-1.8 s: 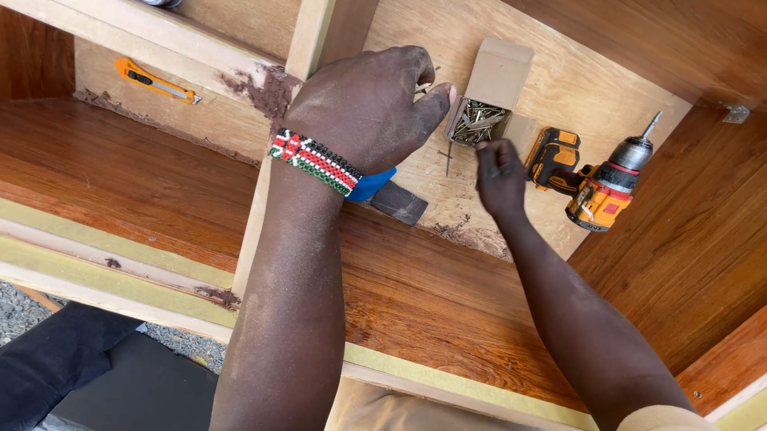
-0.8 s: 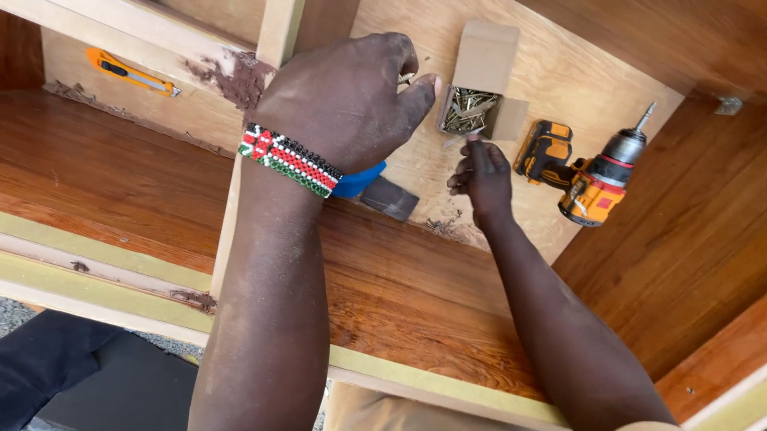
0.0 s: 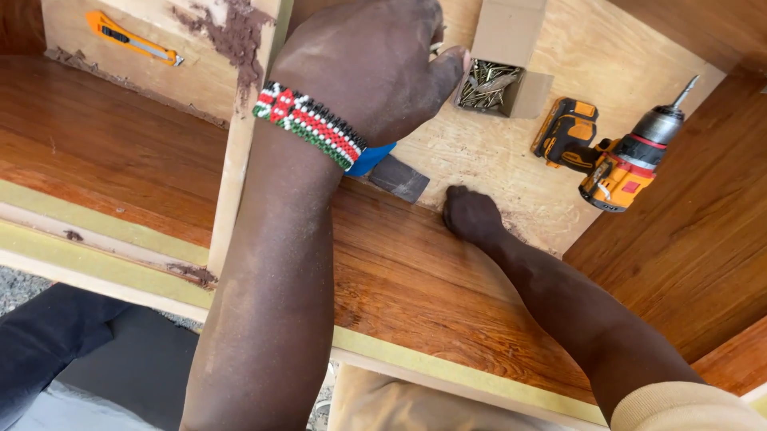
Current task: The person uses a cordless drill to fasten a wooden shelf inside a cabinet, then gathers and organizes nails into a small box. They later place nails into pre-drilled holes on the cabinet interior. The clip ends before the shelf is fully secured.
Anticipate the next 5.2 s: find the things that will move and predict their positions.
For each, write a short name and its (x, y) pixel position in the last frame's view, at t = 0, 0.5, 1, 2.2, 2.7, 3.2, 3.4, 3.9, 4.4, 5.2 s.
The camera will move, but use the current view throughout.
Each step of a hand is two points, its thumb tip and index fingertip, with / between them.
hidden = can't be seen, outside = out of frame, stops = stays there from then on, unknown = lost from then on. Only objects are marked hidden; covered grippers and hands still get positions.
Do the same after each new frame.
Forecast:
handful of brass screws: (436, 47) (440, 46) (443, 54) (435, 57) (441, 64) (430, 65) (430, 69) (428, 70) (435, 73) (437, 65)
left hand: (460, 54)/(412, 58) (470, 56)/(421, 54) (469, 69)/(422, 62) (465, 64)/(425, 56) (476, 73)/(437, 65) (464, 75)/(431, 63) (462, 78)/(431, 66) (463, 81)/(432, 84) (472, 82)/(435, 76) (472, 75)/(433, 68)
right hand: (445, 204)/(453, 202) (508, 105)/(497, 129) (466, 198)/(479, 216) (495, 164)/(503, 175) (511, 229)/(532, 258) (544, 247)/(558, 254) (531, 244)/(549, 260) (568, 268)/(564, 278) (505, 237)/(512, 248) (517, 205)/(521, 207)

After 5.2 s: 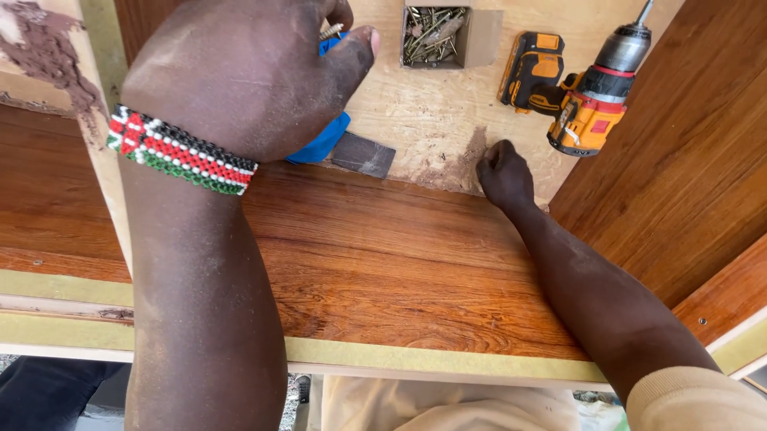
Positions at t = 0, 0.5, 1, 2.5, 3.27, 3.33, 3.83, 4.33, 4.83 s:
handful of brass screws: (331, 31) (339, 27) (422, 8) (486, 1) hidden hidden hidden hidden hidden
left hand: (371, 36)/(332, 34) (375, 33)/(335, 45) outside (495, 27)/outside outside outside unknown
right hand: (485, 160)/(490, 161) (470, 152)/(483, 160) (477, 132)/(477, 142) (483, 34)/(493, 35) (465, 142)/(469, 147) (476, 157)/(480, 162) (471, 156)/(475, 168) (476, 164)/(480, 166) (464, 173)/(475, 168)

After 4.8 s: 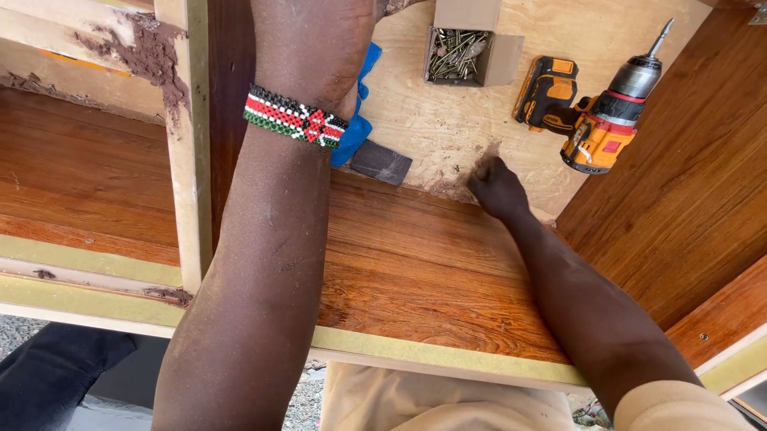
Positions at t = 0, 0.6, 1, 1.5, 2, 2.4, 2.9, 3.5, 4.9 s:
small cardboard box of screws: (460, 54) (460, 54) (460, 54) (460, 54) (460, 54) (460, 54) (460, 54) (460, 54) (527, 209)
knotted blue bag: (354, 131) (354, 131) (354, 131) (354, 131) (354, 131) (354, 131) (297, 121) (344, 146) hidden
dark flat scraper: (381, 163) (381, 163) (381, 163) (405, 159) (509, 170) (471, 139) (477, 134) stops
left hand: (317, 104)/(324, 96) (352, 62)/(364, 49) unknown
right hand: (471, 181)/(481, 177) (493, 186)/(488, 180) (400, 179)/(421, 171) (415, 174)/(436, 172) (515, 181)/(521, 197) (482, 139)/(474, 144) (310, 133)/(339, 74) (374, 133)/(374, 107) unknown

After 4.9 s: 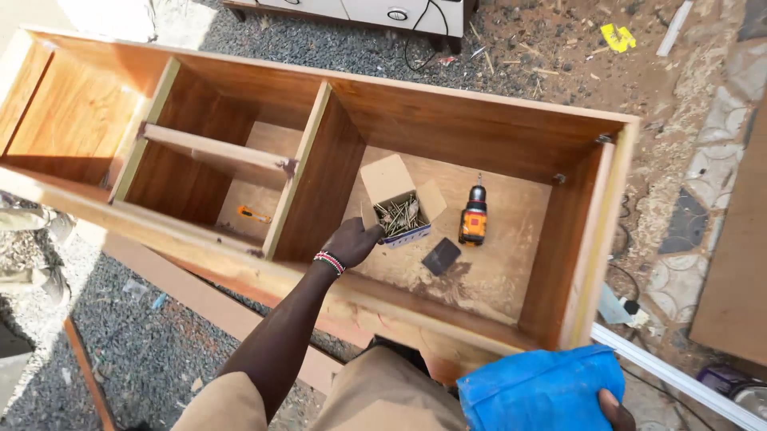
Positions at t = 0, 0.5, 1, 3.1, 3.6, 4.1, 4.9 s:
small cardboard box of screws: (400, 214) (564, 413) (677, 429) outside stops
left hand: (382, 232)/(371, 247) (536, 399)/(494, 412) (645, 420)/(577, 402) unknown

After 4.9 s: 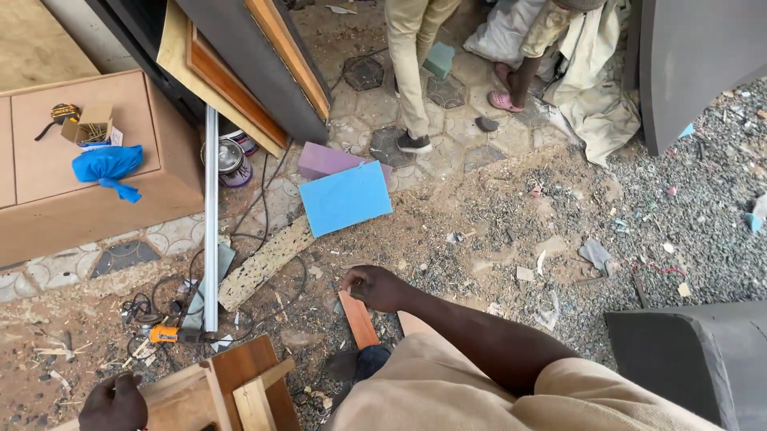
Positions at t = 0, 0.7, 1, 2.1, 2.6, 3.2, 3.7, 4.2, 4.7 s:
right hand: (351, 292)/(345, 290) (391, 378)/(386, 384) outside outside outside outside outside outside outside

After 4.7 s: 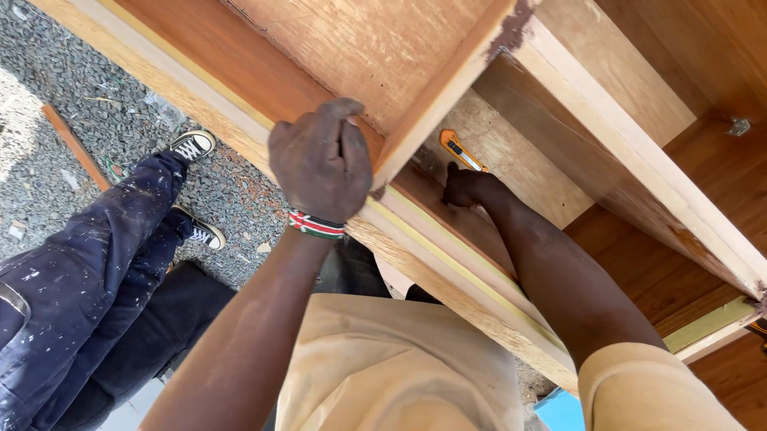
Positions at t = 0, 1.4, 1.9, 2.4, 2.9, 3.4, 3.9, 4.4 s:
left hand: (341, 118)/(365, 112) outside outside outside outside outside outside outside
right hand: (438, 206)/(449, 162) (239, 7)/(248, 8) outside outside outside outside outside outside

